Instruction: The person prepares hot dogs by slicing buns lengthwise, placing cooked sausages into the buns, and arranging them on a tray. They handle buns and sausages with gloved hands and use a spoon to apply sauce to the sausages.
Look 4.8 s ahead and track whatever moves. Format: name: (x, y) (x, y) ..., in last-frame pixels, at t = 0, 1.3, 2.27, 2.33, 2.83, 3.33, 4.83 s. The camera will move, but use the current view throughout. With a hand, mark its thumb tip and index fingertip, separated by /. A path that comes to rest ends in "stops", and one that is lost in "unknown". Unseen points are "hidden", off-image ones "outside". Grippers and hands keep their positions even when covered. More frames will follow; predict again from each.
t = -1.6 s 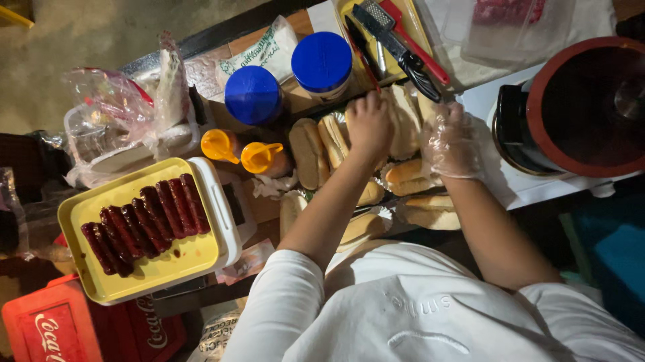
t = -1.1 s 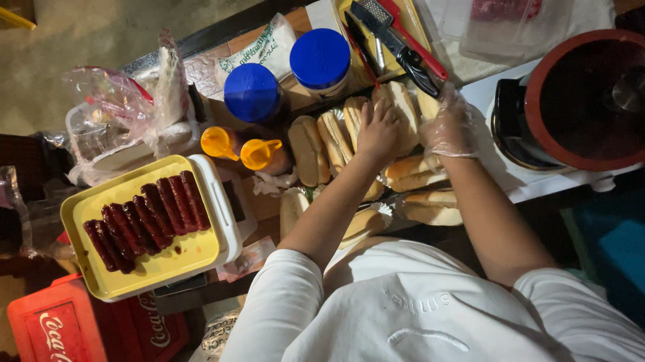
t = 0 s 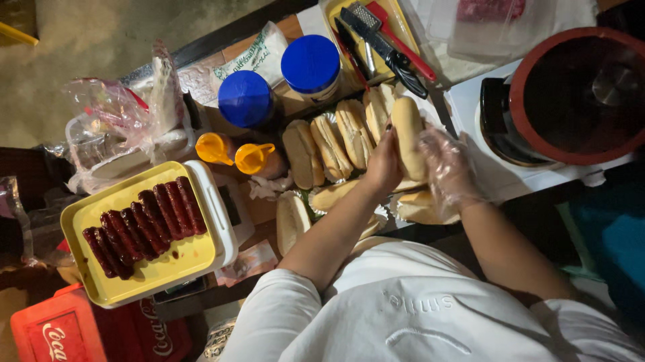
hot dog bun: (407, 137) (364, 146) (338, 135) (338, 135) (339, 135) (356, 128) (426, 108)
knife: (441, 109) (404, 68) (354, 151) (356, 151) (423, 126) hidden hidden
left hand: (394, 130)/(409, 117) (357, 154)/(356, 141) (318, 135)/(331, 119) (326, 133)/(331, 117) (339, 132)/(335, 119) (359, 126)/(350, 114) (427, 99)/(418, 80)
right hand: (415, 146)/(418, 129) (410, 84)/(409, 63) (404, 199)/(387, 156) (405, 199)/(388, 156) (430, 129)/(420, 89) (421, 72)/(418, 50) (437, 93)/(429, 101)

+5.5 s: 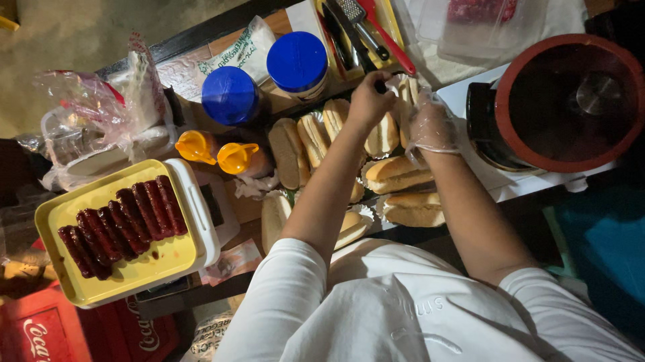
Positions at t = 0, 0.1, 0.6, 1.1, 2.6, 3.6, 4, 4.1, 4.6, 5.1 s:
hot dog bun: (408, 106) (409, 106) (402, 99) (402, 96) (404, 93) (408, 101) stops
black tongs: (355, 45) (355, 43) (353, 40) (337, 55) stops
left hand: (394, 90)/(388, 71) (393, 85)/(386, 67) (392, 98)/(378, 70) (398, 124)/(398, 109) (408, 142)/(409, 119) (376, 201)/(378, 178) (350, 208)/(348, 187) (353, 189)/(350, 162) (364, 146)/(353, 125) (362, 135)/(353, 111)
right hand: (409, 107)/(417, 97) (409, 107)/(418, 96) (405, 95)/(408, 90) (413, 89)/(409, 90) (423, 113)/(420, 110) (391, 116)/(385, 114) (359, 127)/(354, 117) (358, 127)/(353, 114) (369, 120)/(359, 98) (363, 125)/(346, 101)

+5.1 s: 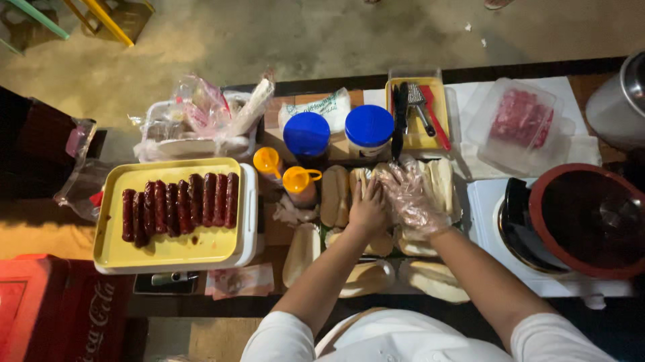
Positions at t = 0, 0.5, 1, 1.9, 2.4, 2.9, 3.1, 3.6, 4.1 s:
left hand: (387, 212)/(385, 189) (392, 211)/(384, 187) (346, 276)/(357, 246) (137, 297)/(142, 276) (322, 275)/(333, 249) (383, 229)/(380, 201) (379, 226)/(378, 200) (363, 239)/(361, 211) (356, 229)/(356, 210)
right hand: (392, 202)/(384, 178) (396, 203)/(391, 180) (404, 209)/(398, 185) (450, 289)/(454, 271) (397, 202)/(394, 182) (396, 216)/(389, 194) (393, 216)/(388, 192) (379, 218)/(367, 201) (373, 219)/(373, 202)

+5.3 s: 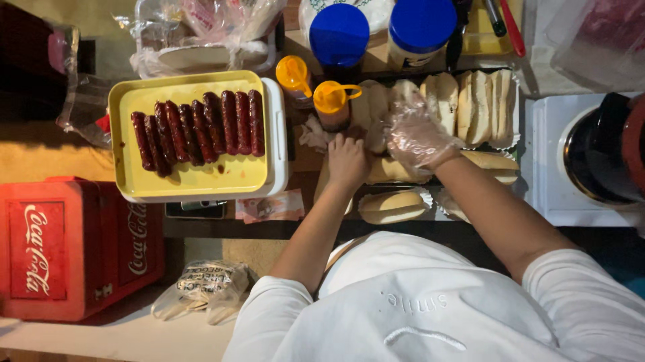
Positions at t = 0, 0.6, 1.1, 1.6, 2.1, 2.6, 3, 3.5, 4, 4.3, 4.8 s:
yellow tray of sausages: (190, 135) (190, 135) (208, 130) (228, 131) (242, 136) (228, 147) (211, 139) (206, 140) (213, 140) (220, 139) (227, 146)
glazed red sausage: (256, 123) (256, 123) (256, 123) (256, 123) (256, 123) (256, 123) (256, 123) (256, 123) (256, 123) (256, 123) (259, 101)
left hand: (363, 156)/(360, 147) (375, 176)/(372, 147) (150, 160)/(118, 147) (169, 149)/(164, 138) (178, 159)/(192, 133) (183, 176)/(184, 146) (168, 180)/(165, 149) (164, 192)/(158, 155) (167, 191)/(162, 152) (170, 190)/(170, 156) (177, 187)/(185, 160)
right hand: (392, 141)/(397, 135) (393, 136)/(388, 123) (329, 148)/(329, 130) (302, 136)/(308, 124) (331, 139)/(332, 127) (332, 142)/(331, 126) (364, 153)/(362, 134) (397, 164)/(399, 142) (421, 162)/(429, 145) (365, 150)/(362, 131) (276, 124)/(270, 100)

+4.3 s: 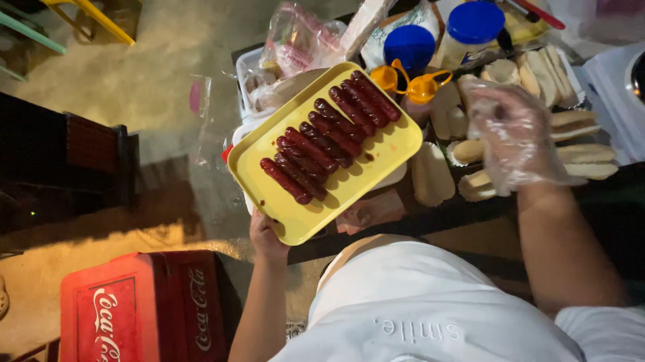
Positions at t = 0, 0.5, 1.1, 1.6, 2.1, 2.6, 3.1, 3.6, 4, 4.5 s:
yellow tray of sausages: (324, 153) (333, 160) (328, 152) (337, 149) (331, 155) (335, 153) (311, 165) (302, 179) (313, 174) (335, 162)
glazed red sausage: (376, 96) (374, 97) (364, 84) (373, 79) (374, 90) (385, 75) (468, 100) (432, 116) stops
left hand: (276, 215)/(271, 184) (280, 212)/(281, 188) (289, 212)/(283, 185) (304, 216)/(293, 191) (305, 223)/(292, 197) (303, 225)/(291, 197) (291, 241)/(276, 210) (289, 257)/(272, 226) (298, 253)/(283, 222) (315, 234)/(302, 206)
right hand: (475, 116)/(472, 99) (390, 115)/(386, 94) (387, 114)/(378, 94) (396, 86)/(385, 76) (386, 112)/(375, 79) (398, 67)/(395, 61) (472, 99)/(470, 90) (440, 151)/(436, 140) (445, 117)/(438, 111) (388, 124)/(381, 105)

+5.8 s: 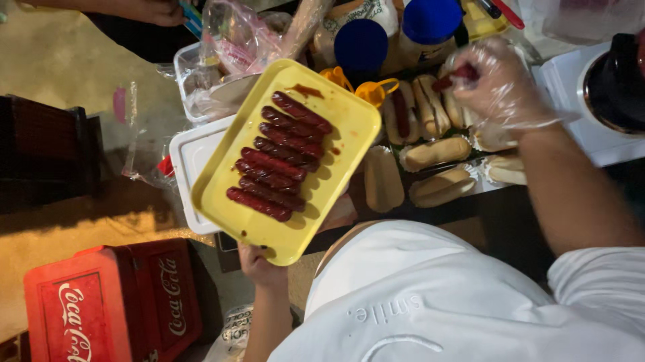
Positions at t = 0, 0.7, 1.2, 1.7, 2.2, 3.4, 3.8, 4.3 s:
yellow tray of sausages: (286, 162) (267, 169) (266, 170) (266, 172) (260, 174) (269, 162) (298, 149) (313, 147)
glazed red sausage: (453, 77) (437, 101) (447, 88) (446, 88) (422, 94) (422, 94) (422, 94) hidden
glazed red sausage: (302, 113) (302, 113) (302, 113) (302, 113) (302, 113) (302, 113) (302, 113) (342, 87)
left hand: (264, 246)/(249, 213) (256, 256)/(237, 223) (257, 257)/(239, 224) (260, 258)/(242, 225) (257, 261)/(239, 228) (252, 255)/(233, 222) (266, 238)/(256, 208) (303, 235)/(281, 207)
right hand: (455, 83)/(455, 67) (437, 124)/(439, 113) (446, 105)/(453, 90) (441, 106)/(449, 83) (437, 128)/(436, 117) (461, 76)/(461, 73) (459, 61)/(460, 56) (348, 87)/(348, 70)

